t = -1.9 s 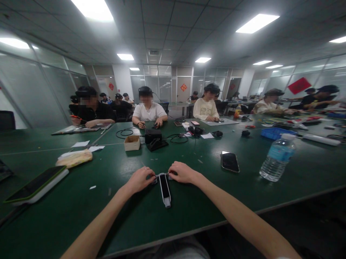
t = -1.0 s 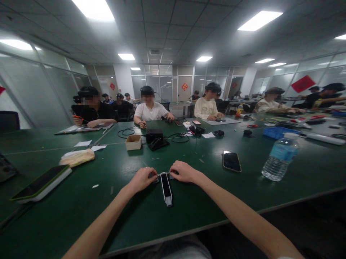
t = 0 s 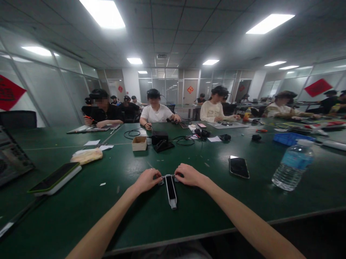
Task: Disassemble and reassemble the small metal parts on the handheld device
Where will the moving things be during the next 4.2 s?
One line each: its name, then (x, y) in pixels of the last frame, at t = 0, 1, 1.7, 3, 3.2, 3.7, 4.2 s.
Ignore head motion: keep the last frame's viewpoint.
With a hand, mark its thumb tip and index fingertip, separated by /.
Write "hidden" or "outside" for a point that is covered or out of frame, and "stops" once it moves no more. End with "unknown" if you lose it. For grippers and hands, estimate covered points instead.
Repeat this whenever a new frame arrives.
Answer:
bunch of small metal parts: (176, 179) (176, 179) (175, 179) (193, 156) (208, 152) stops
left hand: (161, 178)/(161, 179) (164, 174)/(161, 178) (162, 169)/(161, 178) (161, 172)/(159, 179) (162, 173)/(160, 179) (162, 176)/(161, 178) (163, 177)/(162, 178)
right hand: (176, 177)/(176, 177) (176, 177)/(176, 177) (175, 177)/(176, 177) (198, 159)/(197, 159) (212, 154)/(211, 151) (212, 152)/(209, 150) (213, 153)/(209, 148)

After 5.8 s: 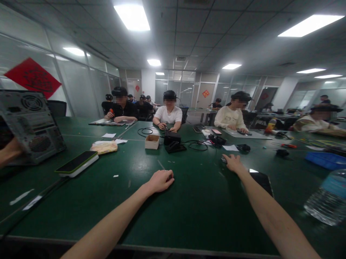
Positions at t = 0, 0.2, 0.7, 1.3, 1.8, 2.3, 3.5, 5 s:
right hand: (228, 164)/(223, 155) (228, 161)/(229, 152) (229, 160)/(235, 159) (226, 160)/(236, 154) (225, 160)/(235, 152) (226, 160)/(235, 152) (231, 165)/(236, 164) (228, 161)/(231, 162)

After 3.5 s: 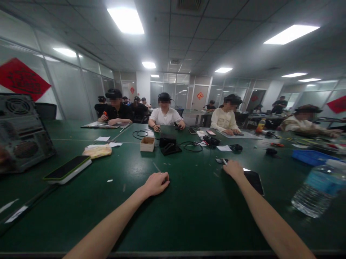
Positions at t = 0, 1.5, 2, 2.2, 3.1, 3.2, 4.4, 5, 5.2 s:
white handheld device with black face: (228, 164) (224, 163) (226, 162) (226, 162) (225, 164) (225, 164) (178, 191) (173, 193) (173, 193)
right hand: (225, 165)/(230, 164) (222, 161)/(225, 163) (227, 164)/(227, 159) (227, 164)/(226, 159) (226, 161)/(224, 163) (226, 161)/(224, 163) (180, 179)/(175, 174) (179, 180)/(178, 181) (179, 179)/(178, 181)

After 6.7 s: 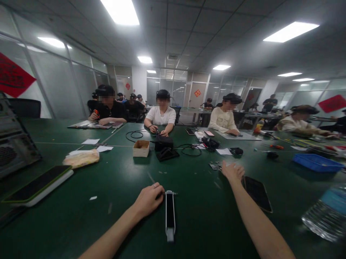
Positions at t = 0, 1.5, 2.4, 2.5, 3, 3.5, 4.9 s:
bunch of small metal parts: (216, 166) (193, 184) (193, 187) stops
right hand: (225, 161)/(233, 163) (191, 186)/(189, 177) (209, 177)/(210, 178) (210, 177)/(210, 178) (210, 178)/(209, 180) (207, 178)/(208, 180) (183, 191)/(179, 192)

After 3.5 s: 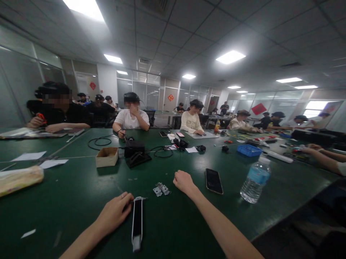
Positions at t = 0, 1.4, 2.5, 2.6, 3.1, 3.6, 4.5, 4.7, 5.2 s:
right hand: (176, 178)/(177, 179) (152, 196)/(148, 198) (149, 199)/(144, 201) (148, 199)/(143, 202) (147, 201)/(144, 202) stops

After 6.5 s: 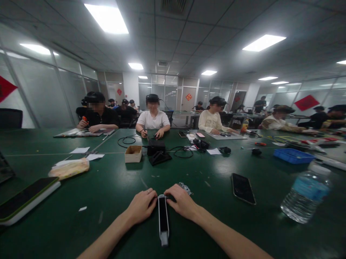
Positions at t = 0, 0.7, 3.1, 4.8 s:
right hand: (168, 200)/(164, 196) (173, 193)/(170, 185) unknown

